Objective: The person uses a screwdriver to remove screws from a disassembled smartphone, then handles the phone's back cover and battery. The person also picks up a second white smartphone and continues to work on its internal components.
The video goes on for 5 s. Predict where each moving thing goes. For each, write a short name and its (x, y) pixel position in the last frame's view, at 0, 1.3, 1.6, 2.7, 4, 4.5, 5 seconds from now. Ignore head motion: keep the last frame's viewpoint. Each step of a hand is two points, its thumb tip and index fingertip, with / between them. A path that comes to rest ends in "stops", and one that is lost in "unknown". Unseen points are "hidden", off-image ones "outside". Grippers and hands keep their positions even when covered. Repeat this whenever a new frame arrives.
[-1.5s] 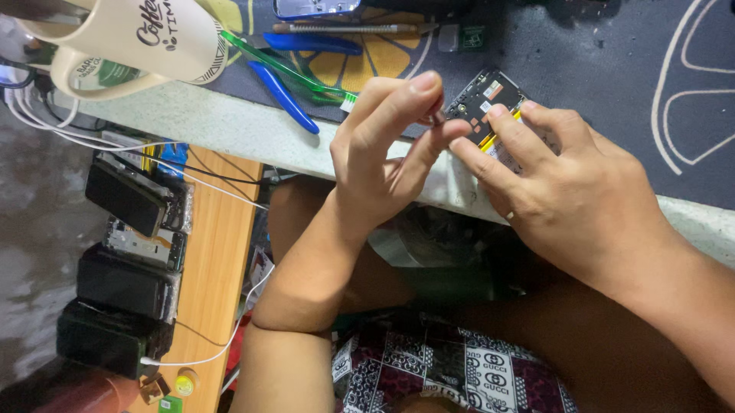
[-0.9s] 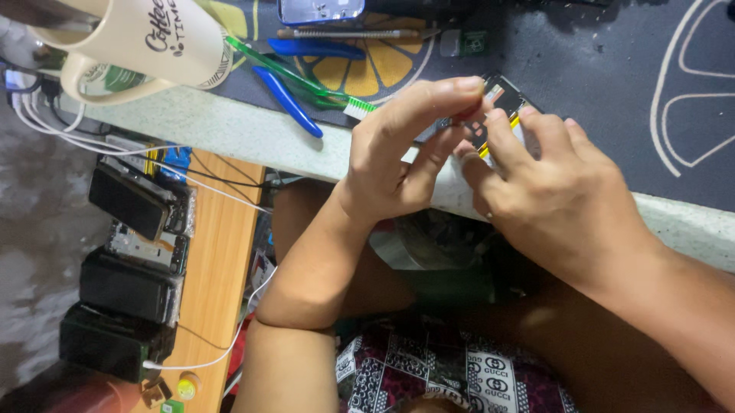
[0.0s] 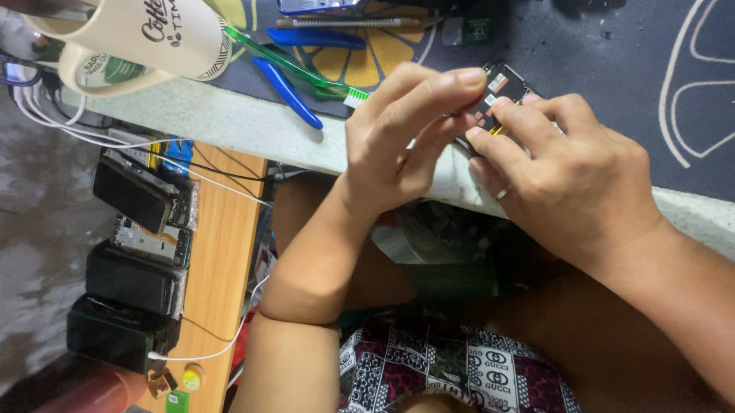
red-capped precision screwdriver: (465, 111) outside outside outside (393, 51) (402, 52) (435, 96)
opened smartphone with exposed battery: (513, 122) (489, 91) (487, 87) (488, 89) (504, 125) stops
left hand: (470, 115)/(467, 76) outside outside outside (428, 79)/(326, 8) (433, 79)/(327, 8) (461, 116)/(394, 62)
right hand: (485, 159)/(481, 131) (476, 135)/(440, 92) (474, 136)/(438, 89) (474, 141)/(440, 90) (461, 118)/(469, 87) (469, 107)/(479, 97) (466, 113)/(487, 100)

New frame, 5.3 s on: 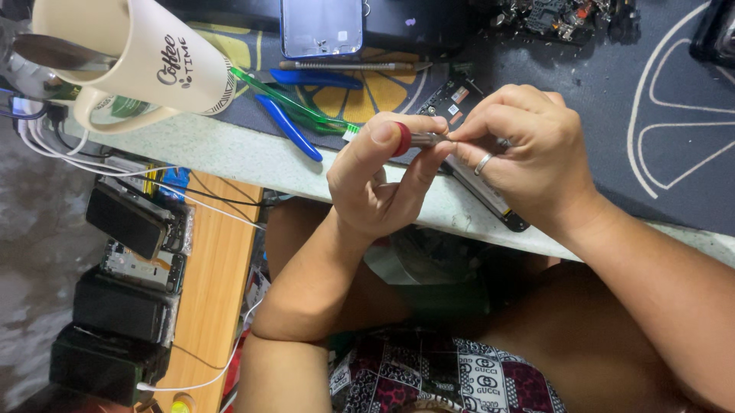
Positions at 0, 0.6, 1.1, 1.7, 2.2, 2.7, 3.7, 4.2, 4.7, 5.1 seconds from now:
red-capped precision screwdriver: (420, 139) (414, 139) (426, 138) (424, 136) (423, 136) (396, 131) (382, 127) (416, 131) (426, 130) (442, 132)
left hand: (446, 150)/(387, 115) (442, 147)/(381, 117) (448, 147)/(412, 108) (453, 145)/(402, 101) (449, 147)/(403, 107) (432, 141)/(344, 111) (420, 135)/(333, 114) (442, 141)/(399, 109) (452, 131)/(412, 103) (455, 135)/(427, 112)
right hand: (448, 149)/(466, 138) (450, 148)/(470, 141) (447, 148)/(468, 144) (445, 147)/(470, 147) (445, 148)/(471, 142) (450, 145)/(463, 139) (479, 148)/(482, 126) (466, 189)/(454, 133) (465, 190)/(456, 135) (466, 186)/(460, 137)

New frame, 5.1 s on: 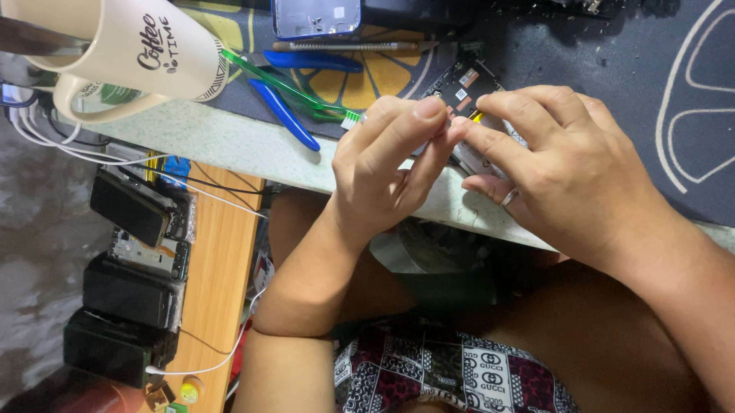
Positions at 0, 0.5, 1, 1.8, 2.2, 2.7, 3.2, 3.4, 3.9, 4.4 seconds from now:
red-capped precision screwdriver: (441, 122) (452, 113) (464, 105) (461, 90) outside outside outside outside (309, 22) (363, 62)
opened smartphone with exposed battery: (488, 142) (486, 138) (485, 129) (486, 119) (478, 122) (470, 107) (464, 112) (466, 111) (485, 145) (485, 145)
left hand: (458, 124)/(422, 100) (460, 129)/(458, 91) (466, 113)/(465, 73) (450, 101)/(449, 55) outside outside outside outside (345, 36)/outside (391, 76)/(296, 30)
right hand: (471, 178)/(464, 125) (479, 187)/(468, 142) (466, 168)/(452, 130) (468, 172)/(458, 138) (461, 165)/(439, 124) (442, 141)/(454, 126) (444, 135)/(445, 127) (449, 141)/(442, 125) (452, 141)/(462, 109) (462, 129)/(473, 110)

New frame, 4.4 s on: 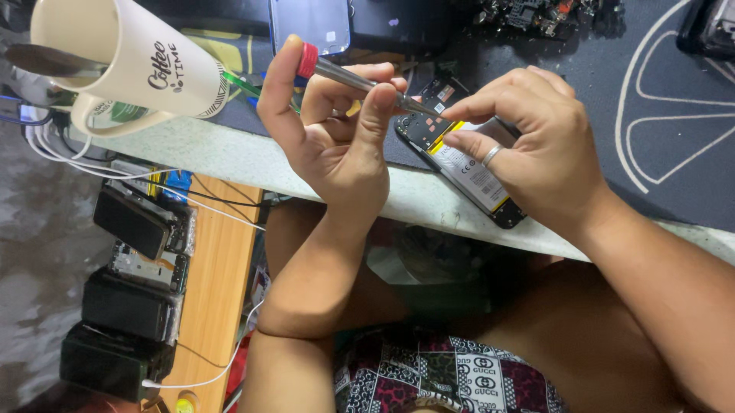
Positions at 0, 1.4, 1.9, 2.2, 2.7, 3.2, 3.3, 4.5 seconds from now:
red-capped precision screwdriver: (358, 83) (400, 132) (404, 132) (407, 123) (404, 116) (402, 113) (407, 105) (452, 95)
left hand: (384, 95)/(297, 54) (430, 140)/(352, 117) (432, 139)/(356, 118) (437, 138)/(363, 100) (432, 129)/(360, 93) (434, 124)/(356, 85) (437, 119)/(369, 75) (466, 102)/(437, 62)
right hand: (450, 142)/(460, 124) (454, 138)/(474, 135) (455, 139)/(473, 134) (453, 139)/(467, 130) (456, 131)/(469, 132) (462, 137)/(471, 120) (473, 136)/(482, 114) (476, 139)/(471, 118)

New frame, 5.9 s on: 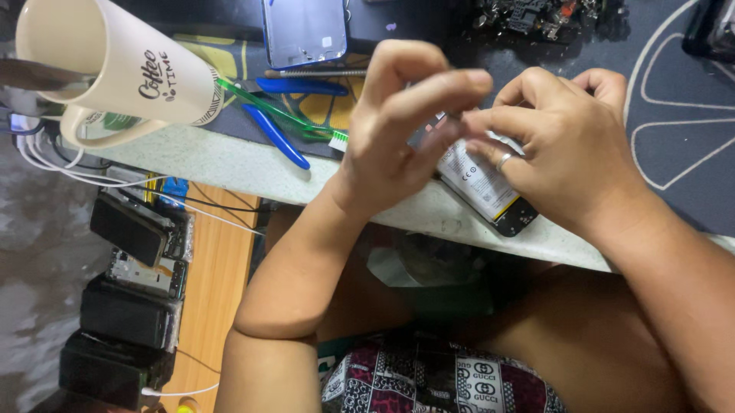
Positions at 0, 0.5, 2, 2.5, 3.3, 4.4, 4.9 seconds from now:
red-capped precision screwdriver: (469, 103) (477, 95) (228, 11) (234, 10) (363, 59) (379, 91) (394, 107)
opened smartphone with exposed battery: (474, 164) (474, 159) (463, 137) (461, 140) (467, 164) stops
left hand: (464, 115)/(459, 68) (468, 118)/(471, 73) (260, 22)/outside (263, 18)/outside (384, 74)/(290, 33) (412, 107)/(306, 70) (430, 117)/(324, 84)
right hand: (466, 149)/(470, 128) (473, 146)/(471, 123) (432, 156)/(429, 128) (441, 164)/(420, 126) (463, 129)/(469, 90) (464, 119)/(476, 114) (466, 120)/(477, 115)

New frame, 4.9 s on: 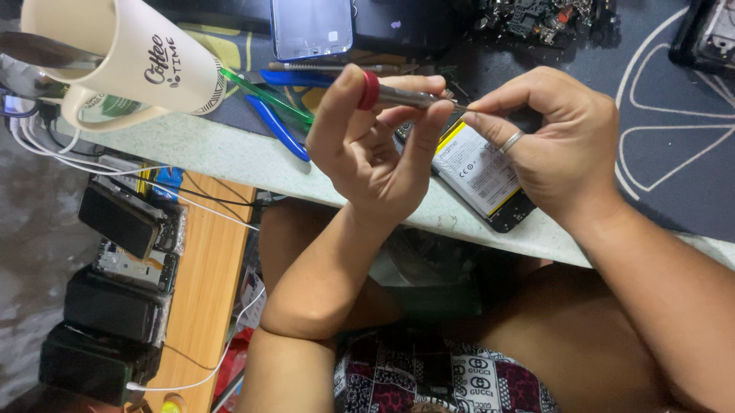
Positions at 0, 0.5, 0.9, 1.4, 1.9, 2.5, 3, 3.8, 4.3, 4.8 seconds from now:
red-capped precision screwdriver: (407, 98) (421, 94) (417, 90) (433, 58) (448, 98) (454, 100) (461, 104) (469, 90) (460, 98) (485, 101)
opened smartphone with exposed battery: (471, 158) (471, 158) (471, 158) (461, 163) (444, 177) stops
left hand: (438, 110)/(344, 70) (454, 114)/(373, 62) (454, 105)/(362, 56) (455, 83)/(412, 7) (456, 115)/(435, 59) (462, 118)/(453, 64) (473, 125)/(471, 75) (470, 106)/(480, 66) (472, 109)/(478, 62) (475, 111)/(491, 76)
right hand: (470, 118)/(481, 113) (469, 113)/(485, 108) (478, 113)/(490, 88) (477, 189)/(475, 144) (476, 214)/(454, 163) (475, 216)/(458, 170) (476, 216)/(465, 176) (469, 212)/(465, 177) (463, 218)/(453, 168) (468, 212)/(462, 165)

